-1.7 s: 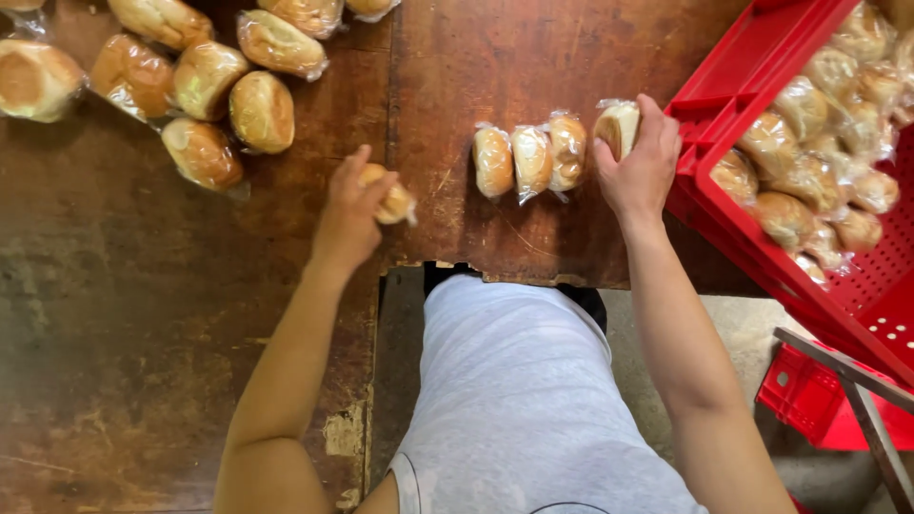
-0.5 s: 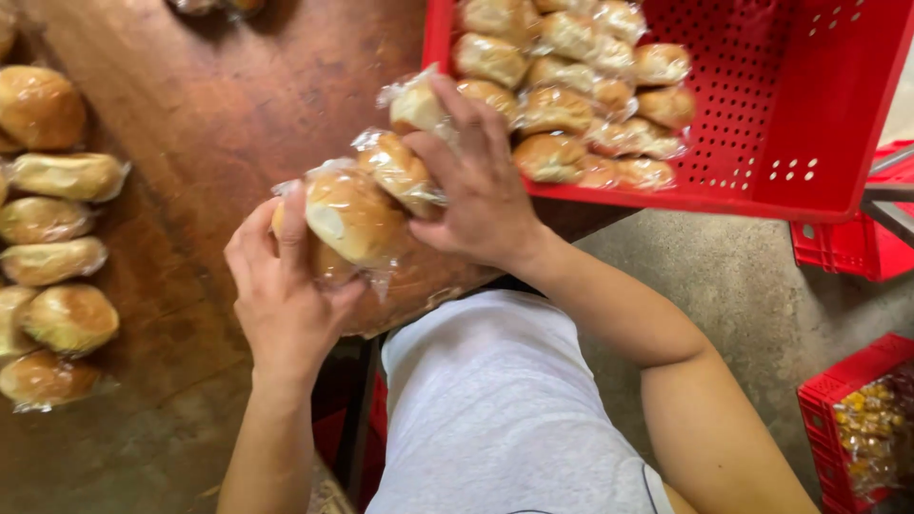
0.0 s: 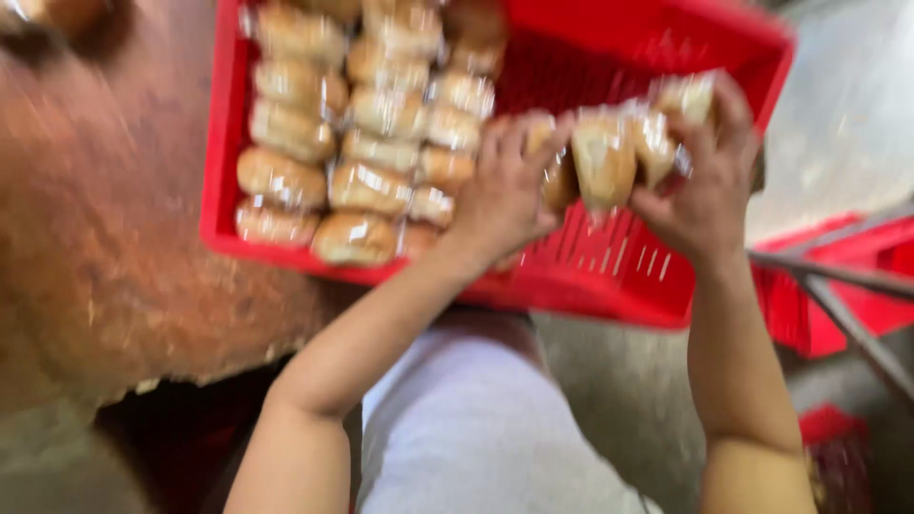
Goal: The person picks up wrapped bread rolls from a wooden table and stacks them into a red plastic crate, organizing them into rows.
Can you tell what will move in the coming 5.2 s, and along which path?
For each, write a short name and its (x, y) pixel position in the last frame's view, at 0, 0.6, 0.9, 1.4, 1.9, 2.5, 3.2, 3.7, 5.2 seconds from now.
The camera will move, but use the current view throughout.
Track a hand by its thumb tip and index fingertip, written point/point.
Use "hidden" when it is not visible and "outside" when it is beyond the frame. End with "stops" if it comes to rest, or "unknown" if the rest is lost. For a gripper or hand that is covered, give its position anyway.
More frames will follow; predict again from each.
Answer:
wrapped golden bread roll: (526, 150) (562, 77) (563, 78) (563, 80) (557, 66) (557, 66) (557, 66) hidden hidden
wrapped golden bread roll: (554, 160) hidden hidden hidden (540, 99) (540, 99) (540, 99) hidden hidden
wrapped golden and white bread roll: (604, 160) (592, 141) (599, 145) (581, 47) (569, 27) (569, 27) (569, 27) hidden hidden
wrapped browned bread roll: (651, 146) (626, 162) (626, 175) (627, 196) (631, 192) hidden hidden hidden hidden
wrapped pale-sided bread roll: (688, 104) (674, 136) (698, 148) (698, 148) (682, 147) (624, 159) (421, 216) hidden hidden
left hand: (550, 212)/(569, 122) (578, 97)/(539, 47) (570, 121)/(588, 60) (564, 142)/(587, 93) (605, 189)/(610, 180) (470, 239)/(502, 206) (379, 202)/(353, 142) (25, 222)/outside outside
right hand: (632, 177)/(669, 127) (624, 186)/(647, 157) (582, 176)/(623, 129) (599, 78)/(614, 37) (666, 131)/(683, 112) (612, 170)/(624, 117) (440, 197)/(452, 140) (514, 185)/(529, 166) (114, 192)/(114, 151)

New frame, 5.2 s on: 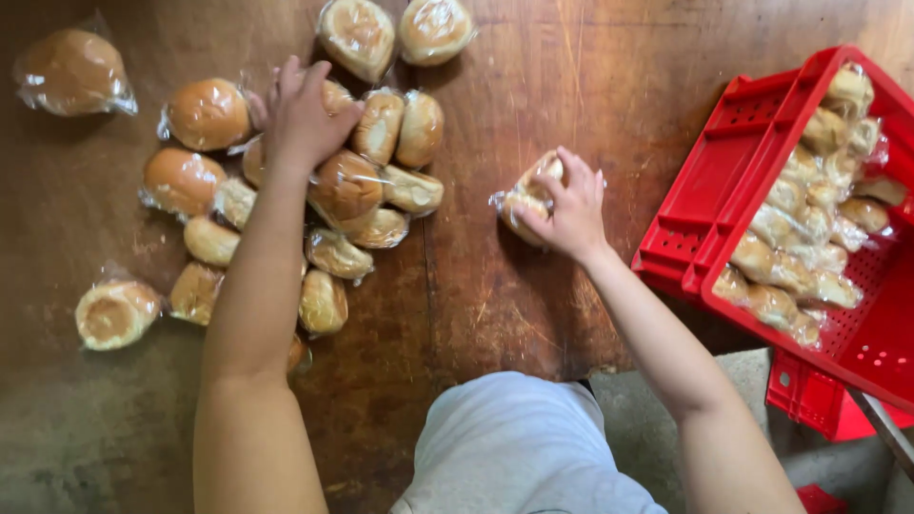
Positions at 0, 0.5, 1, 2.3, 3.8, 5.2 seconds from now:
wrapped toasted roll: hidden hidden (315, 251) (315, 251) (305, 161) hidden
wrapped pale-edged roll: (410, 190) (410, 190) (410, 190) (420, 196) (475, 268) (548, 369)
wrapped plump pale roll: (331, 103) (401, 243) (550, 425) (521, 367) (498, 353) (676, 402)
wrapped oblong golden roll: (377, 127) (377, 127) (377, 127) (377, 127) (338, 153) (313, 132)
wrapped split-top roll: (540, 178) (554, 251) (554, 232) stops
wrapped small browned roll: (523, 214) (535, 291) (545, 284) stops
left hand: (364, 106)/(325, 65) (378, 213)/(317, 153) (488, 341)/(477, 306) (446, 240)/(436, 211) (330, 154)/(304, 128) (362, 137)/(316, 125)
right hand: (519, 211)/(537, 181) (544, 285)/(554, 263) (509, 292)/(480, 267) (498, 331)/(493, 297) (470, 332)/(472, 299) (640, 399)/(593, 352)

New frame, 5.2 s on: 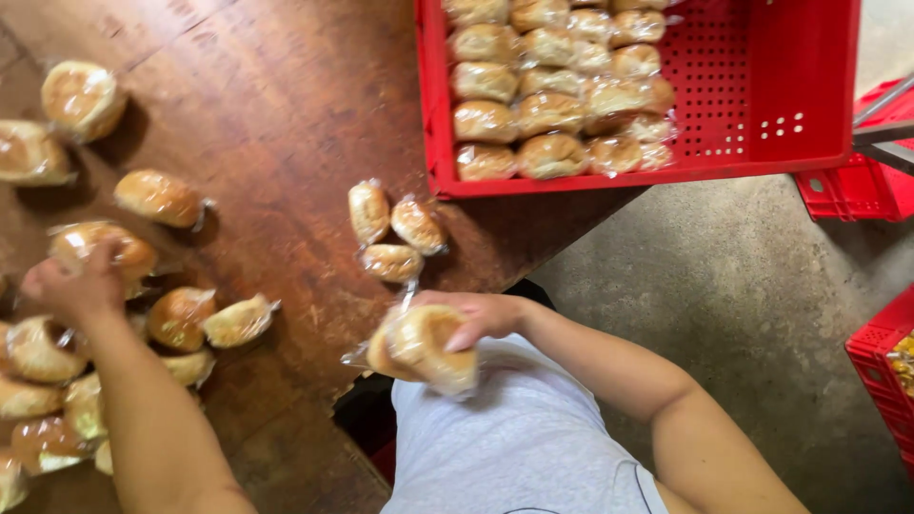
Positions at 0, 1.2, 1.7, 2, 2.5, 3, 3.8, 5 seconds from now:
wrapped round roll with pale rim: outside outside outside outside outside outside (111, 372) (241, 276)
wrapped squarish brown roll: (46, 443) (46, 443) (46, 443) (46, 443) (46, 443) (46, 443) (179, 399) (252, 329)
wrapped oval golden roll: (72, 486) (72, 486) (72, 486) (72, 486) (72, 486) (72, 486) (202, 467) (255, 391)
wrapped oval yellowish roll: (55, 474) (55, 474) (55, 474) (55, 474) (55, 474) (55, 474) (178, 481) (311, 360)
wrapped pale golden roll: (75, 418) (75, 418) (75, 418) (75, 418) (75, 418) (75, 418) (247, 359) (301, 297)
wrapped long golden roll: (5, 413) (5, 413) (5, 413) (5, 413) (5, 413) (5, 413) (70, 331) (139, 334)
wrapped pale oblong roll: (27, 367) (27, 367) (27, 367) (27, 367) (27, 367) (27, 367) (75, 245) hidden
large wrapped brown bun: outside outside outside outside outside outside outside (15, 396)
wrapped narrow pale roll: (186, 368) (186, 368) (186, 368) (186, 368) (186, 368) (186, 368) (281, 370) (351, 289)
wrapped brown roll: (183, 317) (183, 317) (183, 317) (183, 317) (183, 317) (183, 317) (248, 277) (304, 233)
wrapped small pale roll: (238, 321) (238, 321) (238, 321) (238, 321) (238, 321) (238, 321) (303, 313) (343, 240)
wrapped plump pale roll: (436, 347) outside outside outside outside hidden hidden hidden
wrapped oblong golden roll: (103, 251) (588, 51) (581, 41) hidden hidden hidden hidden hidden
wrapped round pale bun: (29, 151) (29, 151) (29, 151) (29, 151) (29, 151) (29, 151) (29, 151) (262, 107)
wrapped round pale bun: (81, 100) (81, 100) (81, 100) (81, 100) (81, 100) (81, 100) (81, 100) (249, 94)
left hand: (110, 239)/(73, 252) (605, 35)/(546, 44) (618, 71)/(609, 19) (602, 71)/outside (391, 192)/(343, 176) (87, 403)/(39, 430) (12, 427)/outside (47, 404)/(68, 369)
right hand: (451, 348)/(403, 319) outside outside outside unknown

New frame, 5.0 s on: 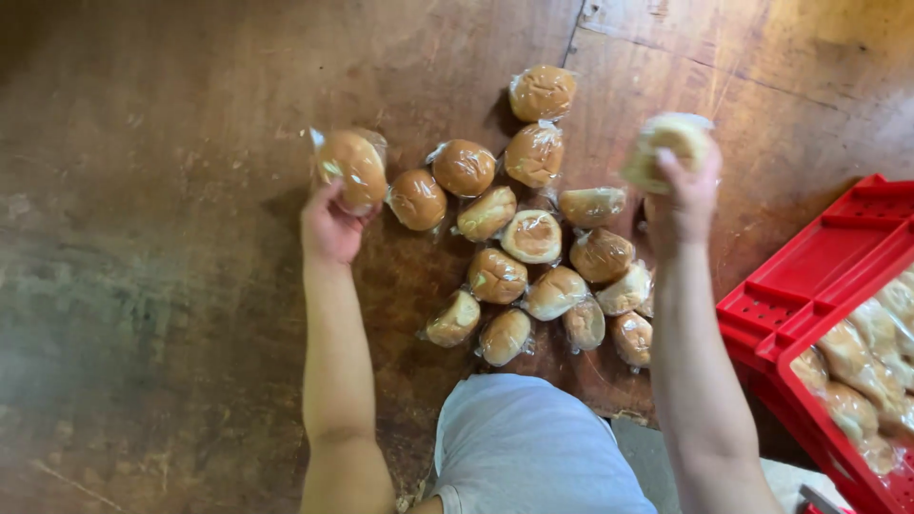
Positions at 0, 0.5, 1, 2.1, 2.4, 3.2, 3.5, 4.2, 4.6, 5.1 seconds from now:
wrapped round brown bun: (417, 198) (441, 219) hidden hidden hidden hidden hidden hidden hidden hidden
large wrapped brown bun: (350, 168) (425, 215) (524, 212) outside outside outside outside hidden hidden hidden
wrapped round pale bun: (665, 151) (499, 170) (519, 336) outside (839, 450) (856, 460) hidden hidden hidden hidden
wrapped round pale bun: (683, 143) (647, 184) stops
left hand: (330, 182)/(344, 164) (456, 236)/(411, 206) (494, 227)/(518, 210) (857, 391)/(865, 357) outside (905, 433)/(905, 384) (900, 489)/outside (871, 484)/(903, 442) outside (613, 438)/(613, 413)
right hand: (666, 149)/(677, 123) (498, 176)/(519, 156) (518, 359)/(561, 323) outside (854, 472)/(897, 434) (899, 386)/(903, 379) (901, 401)/outside (897, 390)/outside (887, 362)/outside outside

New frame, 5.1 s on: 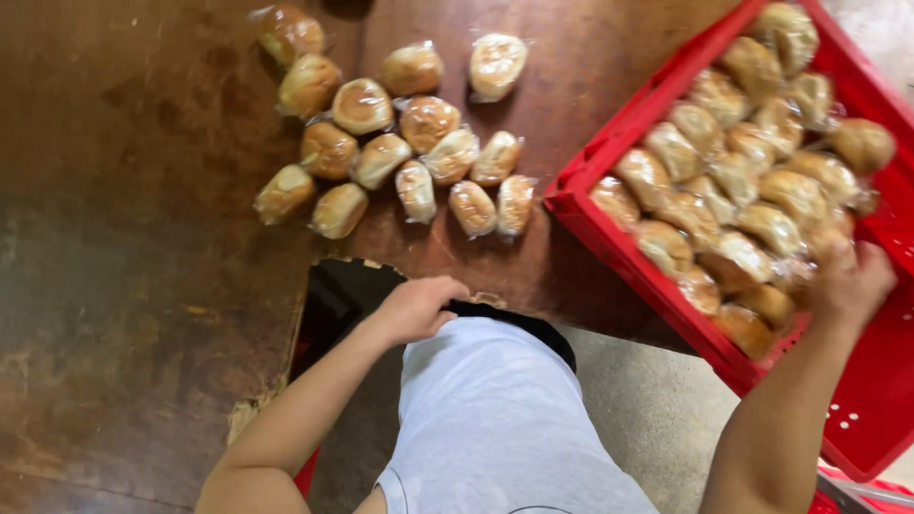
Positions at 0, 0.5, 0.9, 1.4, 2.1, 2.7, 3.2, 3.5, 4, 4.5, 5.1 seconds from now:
wrapped oval golden roll: (286, 193) (286, 193) (286, 193) (286, 193) (286, 193) (286, 193) (286, 193) (286, 193) (286, 193) (286, 193) (287, 164)
wrapped pale golden roll: (380, 160) (365, 134) (321, 118) (261, 122) (278, 129) (861, 240) hidden hidden hidden hidden hidden
wrapped narrow pale roll: (414, 191) (414, 191) (414, 191) (382, 175) (380, 195) outside outside outside outside outside hidden
wrapped small pale roll: (451, 156) (436, 133) (470, 154) (421, 220) (382, 230) (789, 442) (848, 255) (880, 257) (850, 301) hidden hidden
wrapped small browned roll: (473, 208) (473, 208) (473, 208) (473, 208) (473, 208) (473, 208) (473, 208) (473, 208) (473, 208) (473, 208) (495, 218)
left hand: (459, 318)/(462, 293) (368, 166)/(357, 117) (320, 143)/(299, 98) (266, 134)/(251, 107) (273, 145)/(285, 125) (817, 261)/(894, 219) (831, 286)/(849, 258) (817, 275)/(841, 234) (823, 282)/(863, 247) (841, 376)/(881, 350) (285, 184)/(268, 168)
right hand: (837, 243)/(841, 250) (400, 148)/(417, 110) (461, 178)/(465, 123) (422, 236)/(390, 200) (394, 250)/(361, 200) (851, 484)/(842, 399) (884, 273)/(896, 246) outside (884, 317)/(901, 283) (765, 381)/(760, 359) (517, 252)/(508, 212)

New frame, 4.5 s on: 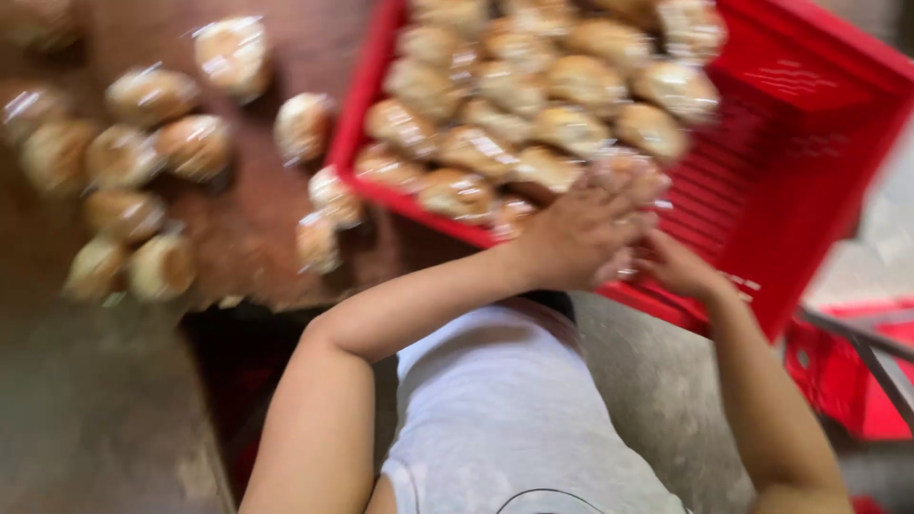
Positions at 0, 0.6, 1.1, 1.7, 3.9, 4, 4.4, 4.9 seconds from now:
wrapped oval golden roll: (97, 268) (99, 284) (117, 270) (162, 281) hidden hidden hidden hidden
wrapped round pale bun: (233, 57) (233, 57) (233, 57) (233, 57) (233, 57) (233, 57) (233, 57) (211, 69)
wrapped split-top roll: (303, 127) (303, 127) (303, 127) (303, 127) (303, 127) (303, 127) (243, 93) (287, 237)
wrapped small golden roll: (336, 194) (336, 194) (330, 168) (346, 172) hidden hidden hidden hidden
wrapped small browned roll: (318, 241) (213, 274) (210, 253) (238, 236) hidden hidden hidden hidden
left hand: (628, 257)/(648, 215) (39, 331)/(10, 328) (66, 312)/outside (109, 312)/(76, 303) (243, 181)/(227, 155) (117, 171)/(90, 149) (20, 141)/outside (152, 82)/(81, 44)
right hand: (634, 262)/(624, 242) (296, 280)/(256, 250) (267, 261)/(261, 228) (292, 250)/(278, 213) (723, 82)/(723, 79) (638, 53)/(632, 42) (172, 146)/(154, 91) (207, 251)/(220, 205)

